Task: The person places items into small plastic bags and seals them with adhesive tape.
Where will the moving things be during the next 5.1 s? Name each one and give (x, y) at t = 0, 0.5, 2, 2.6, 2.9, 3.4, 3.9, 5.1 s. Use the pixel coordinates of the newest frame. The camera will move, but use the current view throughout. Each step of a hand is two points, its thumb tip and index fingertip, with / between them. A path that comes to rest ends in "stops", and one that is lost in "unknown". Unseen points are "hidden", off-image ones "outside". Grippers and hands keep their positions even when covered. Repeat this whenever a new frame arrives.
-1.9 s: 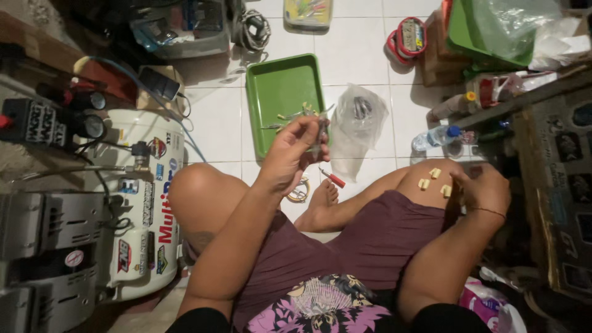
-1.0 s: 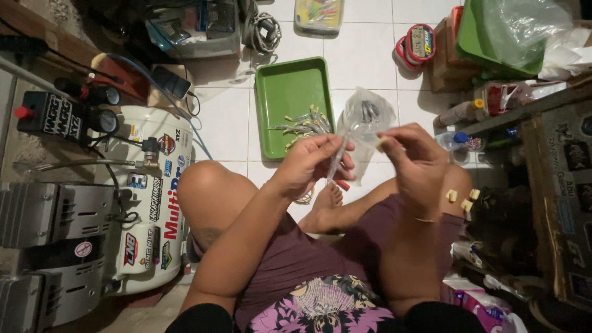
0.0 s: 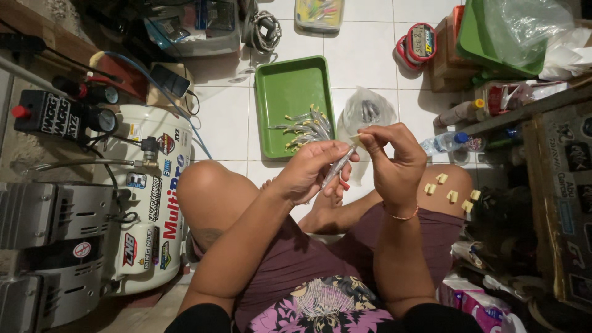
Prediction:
silver fishing lure: (339, 166) (338, 170) (336, 147) (333, 153) (336, 151) (338, 154) (333, 159) (342, 150)
left hand: (346, 149)/(356, 157) (347, 151)/(355, 158) (345, 142)/(347, 136) (353, 152)/(351, 144) (351, 147)/(352, 140) (354, 155)/(358, 149) (347, 151)/(349, 141) (352, 150)/(354, 140)
right hand: (360, 132)/(363, 127) (357, 138)/(366, 136) (360, 136)/(356, 138) (364, 131)/(361, 132) (402, 127)/(402, 126) (368, 138)/(365, 147) (342, 138)/(356, 147) (359, 143)/(358, 125)

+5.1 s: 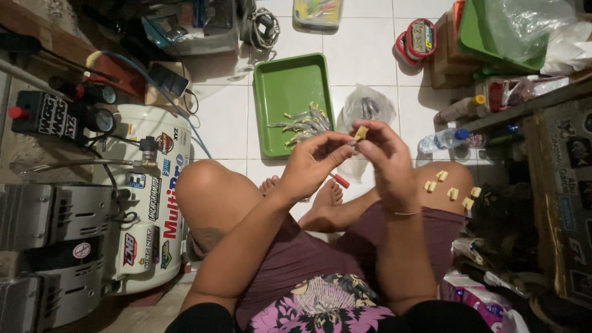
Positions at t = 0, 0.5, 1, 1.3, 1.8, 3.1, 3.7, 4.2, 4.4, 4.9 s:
silver fishing lure: (340, 148) (339, 151) (339, 150) (334, 170) (335, 171) (322, 166) (323, 139) hidden hidden hidden
piece of yellow masking tape: (361, 133) (357, 142) (358, 130) (358, 146) (359, 146) hidden hidden hidden hidden hidden
left hand: (350, 148)/(353, 138) (353, 153)/(354, 142) (347, 144)/(352, 138) (343, 148)/(354, 157) (344, 147)/(354, 162) (316, 122)/(333, 134) (279, 103)/(288, 91) (288, 107)/(299, 92) (294, 106)/(303, 93) (297, 103)/(307, 90)
right hand: (358, 141)/(356, 122) (368, 132)/(362, 139) (362, 134)/(358, 134) (368, 136)/(355, 141) (365, 139)/(363, 145) (322, 158)/(315, 167) (326, 142)/(328, 139) (374, 111)/(370, 106) (366, 116)/(367, 109) (358, 111)/(363, 107)

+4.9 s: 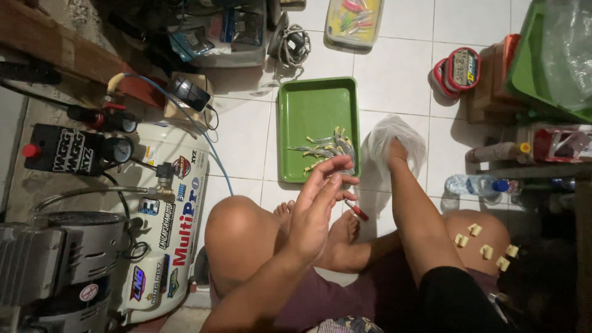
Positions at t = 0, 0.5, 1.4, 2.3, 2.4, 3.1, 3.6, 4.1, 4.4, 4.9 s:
silver fishing lure: hidden (400, 151) (385, 230) (374, 229) (358, 214) (361, 196) (350, 198) (364, 213) stops
small red-handled tool: (358, 212) (358, 212) (358, 212) (358, 212) (358, 212) (344, 197) (379, 179) (388, 221) (388, 216) (393, 189)
left hand: (335, 178)/(345, 157) (349, 180)/(358, 166) (380, 220)/(388, 232) (370, 214)/(386, 222) (356, 199)/(376, 209) (363, 203)/(369, 179) (357, 201)/(360, 181) (376, 219)/(378, 202) stops
right hand: (383, 142)/(388, 137) (394, 161)/(392, 170) (405, 226)/(408, 220) (423, 199)/(417, 195) (375, 184)/(376, 181) (346, 200)/(351, 195) (393, 182)/(378, 174) (387, 221)/(390, 203) (387, 219)/(391, 204) (396, 192)/(393, 179)

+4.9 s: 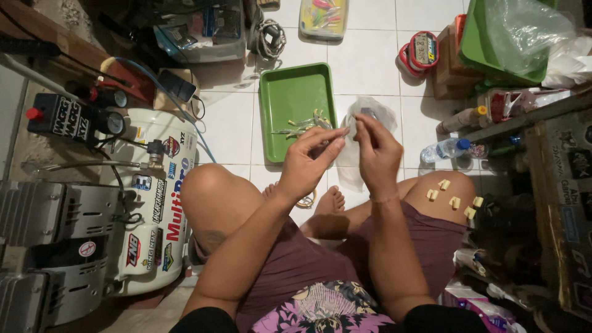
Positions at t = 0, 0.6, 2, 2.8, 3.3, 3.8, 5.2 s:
silver fishing lure: (331, 141) (319, 139) (320, 143) (336, 157) (341, 172) (339, 178) (338, 178)
piece of yellow masking tape: (477, 202) (477, 202) hidden (428, 157) (372, 142) (361, 149) (361, 147)
small red-handled tool: (355, 120) hidden (343, 189) stops
left hand: (344, 143)/(345, 129) (337, 139)/(337, 136) (317, 130)/(326, 126) (334, 139)/(346, 147) (344, 149)/(358, 160) (348, 158)/(358, 171) (348, 156)/(356, 168)
right hand: (359, 124)/(355, 113) (331, 180)/(335, 178) (477, 194)/(480, 197) (427, 157)/(430, 149) (374, 140)/(377, 133) (363, 144)/(364, 138) (359, 146)/(364, 140)

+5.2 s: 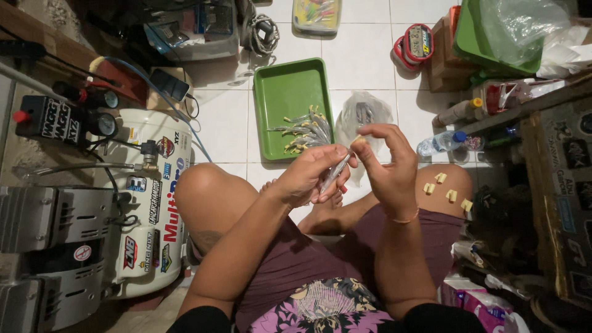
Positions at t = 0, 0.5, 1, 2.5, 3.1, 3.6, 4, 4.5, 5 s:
silver fishing lure: (335, 173) (340, 156) (335, 149) (341, 158) (332, 151) stops
left hand: (344, 150)/(352, 162) (347, 150)/(347, 142) (345, 147)/(343, 136) (355, 164)/(349, 152) (337, 152)/(340, 144) (346, 156)/(343, 145) (349, 157)/(345, 142) (353, 160)/(350, 145) (350, 154)/(346, 141)
right hand: (355, 140)/(360, 133) (386, 135)/(371, 115) (355, 139)/(356, 137) (367, 138)/(364, 147) (345, 140)/(351, 147) (354, 139)/(352, 141) (358, 143)/(356, 137) (361, 135)/(358, 140) (357, 134)/(356, 138)

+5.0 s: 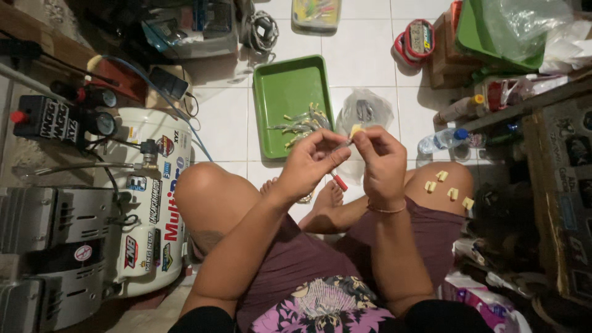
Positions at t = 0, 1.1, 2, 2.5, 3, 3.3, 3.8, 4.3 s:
silver fishing lure: (336, 151) (335, 171) (324, 161) (333, 167) (332, 133) (324, 135) hidden hidden
piece of yellow masking tape: (356, 131) (353, 143) (338, 136) (329, 133) (329, 106) hidden hidden hidden
left hand: (350, 152)/(346, 139) (345, 149)/(351, 158) (329, 131)/(329, 131) (328, 130)/(337, 128) (308, 117)/(308, 99) (282, 110)/(290, 99) (286, 110)/(288, 117) (280, 106)/(286, 147)
right hand: (357, 132)/(356, 137) (359, 136)/(357, 140) (317, 166)/(316, 165) (326, 164)/(323, 171) (332, 137)/(326, 141) (326, 139)/(325, 139) (351, 116)/(348, 119) (290, 165)/(285, 113)

